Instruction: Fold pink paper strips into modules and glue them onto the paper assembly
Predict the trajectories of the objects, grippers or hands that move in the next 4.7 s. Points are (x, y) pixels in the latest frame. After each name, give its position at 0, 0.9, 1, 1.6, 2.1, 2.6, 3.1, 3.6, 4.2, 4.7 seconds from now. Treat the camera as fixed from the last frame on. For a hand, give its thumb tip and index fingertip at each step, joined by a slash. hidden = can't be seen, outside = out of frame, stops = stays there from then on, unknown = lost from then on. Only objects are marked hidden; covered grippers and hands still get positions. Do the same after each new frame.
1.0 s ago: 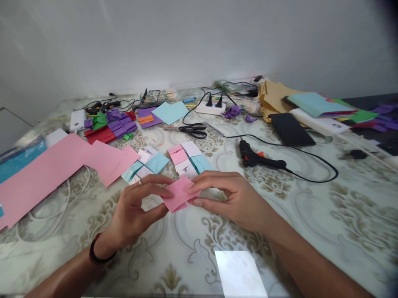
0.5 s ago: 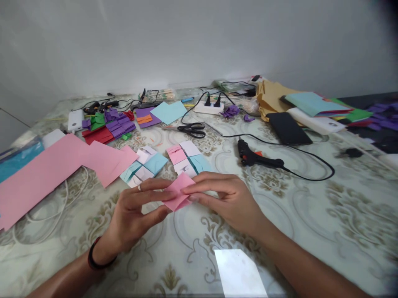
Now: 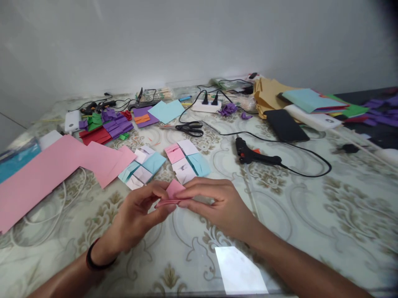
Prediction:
folded pink paper: (173, 195) (170, 196) (170, 196) (169, 197) (165, 199) (166, 198) (170, 187) (176, 193) (170, 196) (170, 197)
left hand: (173, 204)/(171, 205) (172, 199)/(171, 204) (172, 200)/(172, 204) (172, 199)/(173, 203) (175, 202)/(176, 206) (174, 202)/(174, 205) (159, 183)/(161, 177) (169, 194)/(168, 184) (161, 186)/(164, 200) (159, 189)/(162, 184)
right hand: (178, 201)/(173, 199) (176, 196)/(178, 201) (176, 197)/(180, 203) (180, 197)/(185, 207) (177, 204)/(175, 204) (175, 201)/(176, 206) (185, 185)/(188, 191) (183, 188)/(181, 188) (190, 195)/(168, 202) (192, 195)/(171, 205)

